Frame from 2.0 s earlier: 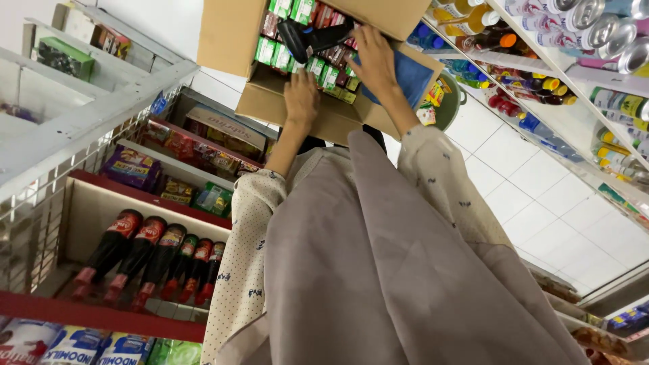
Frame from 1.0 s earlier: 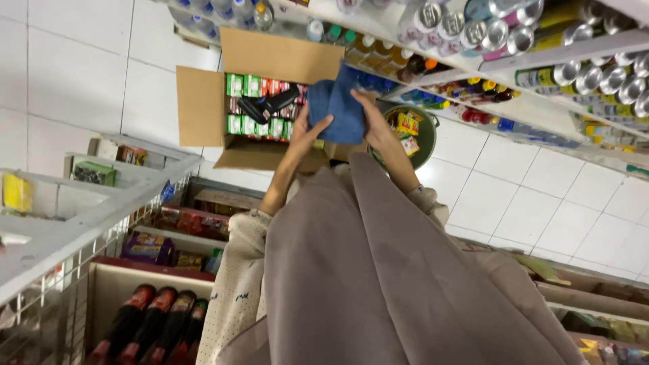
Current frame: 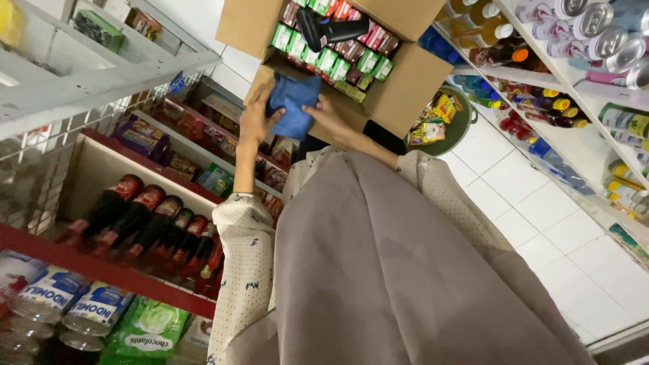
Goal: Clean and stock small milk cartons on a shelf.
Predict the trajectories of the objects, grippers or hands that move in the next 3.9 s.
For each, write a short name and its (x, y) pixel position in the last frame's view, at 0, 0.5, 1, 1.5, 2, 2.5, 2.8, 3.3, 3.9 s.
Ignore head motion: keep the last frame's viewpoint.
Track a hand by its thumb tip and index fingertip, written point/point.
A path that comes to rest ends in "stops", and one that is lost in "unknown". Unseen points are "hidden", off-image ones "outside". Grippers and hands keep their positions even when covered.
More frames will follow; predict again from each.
green Milo carton: (383, 69) (383, 69) (383, 69) (383, 75) (384, 81) (504, 101) (633, 65) outside outside
left hand: (283, 114)/(272, 82) (277, 104)/(275, 84) (295, 104)/(294, 82) (369, 76)/(378, 59) (372, 94)/(385, 64) (481, 128)/(488, 98) (597, 98)/(615, 38) outside outside
right hand: (303, 107)/(304, 99) (308, 103)/(312, 94) (318, 107)/(319, 90) (384, 83)/(397, 60) (388, 97)/(396, 68) (561, 114)/(567, 59) (598, 117)/outside outside outside

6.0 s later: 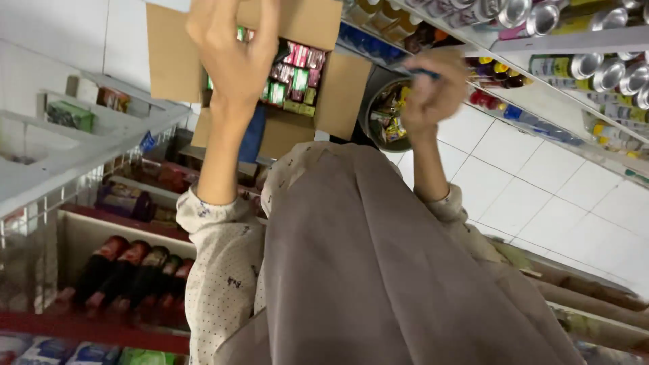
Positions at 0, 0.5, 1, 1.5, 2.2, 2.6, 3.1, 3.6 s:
green Milo carton: (300, 80) (300, 80) (309, 87) (329, 124) outside outside outside outside
left hand: outside (293, 87)/(297, 64) (303, 80)/(306, 71) (330, 146)/(328, 87) (398, 22)/outside outside outside outside
right hand: (419, 73)/(421, 63) (308, 96)/(307, 62) (319, 91)/(314, 73) (356, 138)/(335, 92) (411, 26)/outside outside outside outside

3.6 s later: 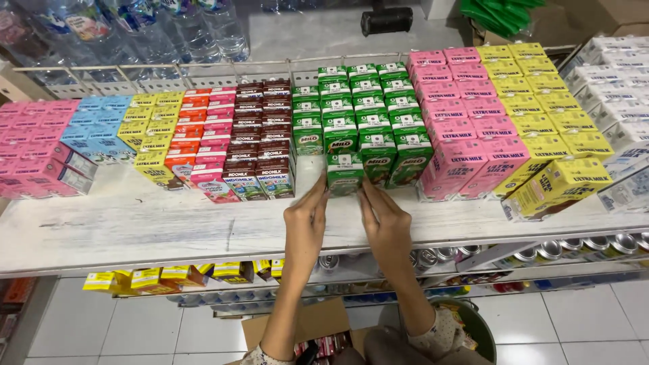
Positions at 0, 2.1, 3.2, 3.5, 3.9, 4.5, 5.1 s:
green Milo carton: (345, 172) hidden hidden hidden hidden hidden (292, 170)
green Milo carton: (308, 351) (308, 351) (320, 344) (310, 352) (313, 364) (324, 321) (376, 233)
left hand: (325, 195)/(324, 169) (238, 340)/(227, 355) (317, 341)/(315, 332) (306, 356)/(302, 340) outside/(307, 352) (326, 349)/(320, 325) (350, 234)/(361, 208)
right hand: (361, 196)/(365, 177) (400, 282)/(403, 260) (330, 351)/(317, 329) (320, 358)/(308, 337) (334, 364)/(322, 330) (336, 340)/(328, 315) (379, 239)/(390, 209)

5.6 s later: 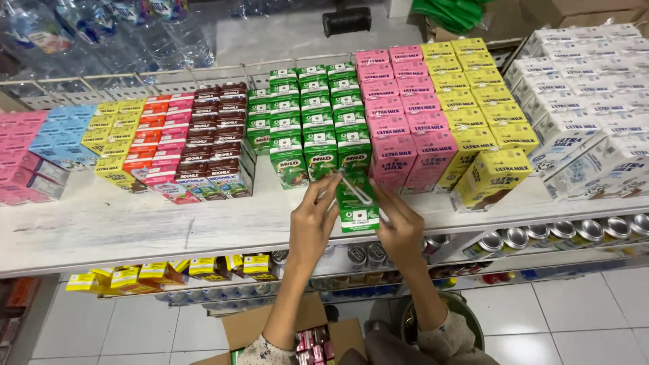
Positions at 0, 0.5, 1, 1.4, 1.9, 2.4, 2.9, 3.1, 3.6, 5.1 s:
green Milo carton: (357, 204) (354, 176) (359, 176) (359, 174) hidden hidden hidden hidden hidden (305, 181)
green Milo carton: (289, 340) (289, 340) (289, 340) (289, 340) (289, 340) (289, 340) (289, 340) (287, 341) (291, 344) (283, 237)
left hand: (336, 206)/(341, 175) (344, 202)/(336, 177) (350, 203)/(341, 184) (350, 201)/(342, 181) unknown
right hand: (378, 212)/(374, 184) (368, 202)/(377, 193) (363, 203)/(367, 197) (360, 200)/(365, 196) unknown

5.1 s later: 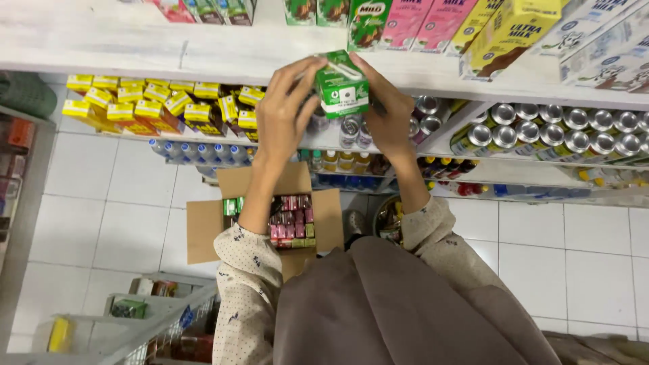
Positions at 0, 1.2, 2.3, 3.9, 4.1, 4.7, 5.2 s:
green Milo carton: (342, 86) (337, 44) (339, 29) hidden hidden hidden hidden
green Milo carton: (219, 221) (219, 221) (219, 221) (219, 221) (219, 221) (219, 221) (194, 221)
left hand: (316, 98)/(323, 63) (321, 65)/(319, 38) (320, 59)/(318, 42) unknown
right hand: (357, 97)/(356, 60) (354, 67)/(363, 48) (349, 62)/(351, 49) (385, 107)/(370, 114) (336, 189)/(335, 196) (266, 239)/(264, 225) (271, 242)/(269, 222)

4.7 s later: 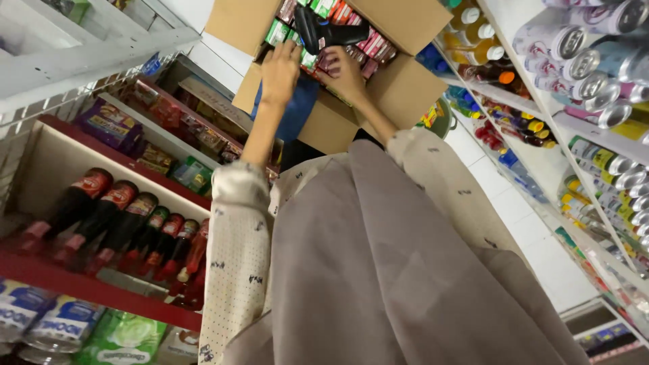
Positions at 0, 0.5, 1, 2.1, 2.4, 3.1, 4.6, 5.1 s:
green Milo carton: (308, 59) (315, 62) (343, 70) outside outside outside outside outside
left hand: (296, 66)/(298, 49) (314, 71)/(304, 43) (327, 81)/(342, 48) outside unknown
right hand: (318, 72)/(328, 51) (315, 74)/(331, 47) (341, 86)/(351, 53) outside outside outside outside outside

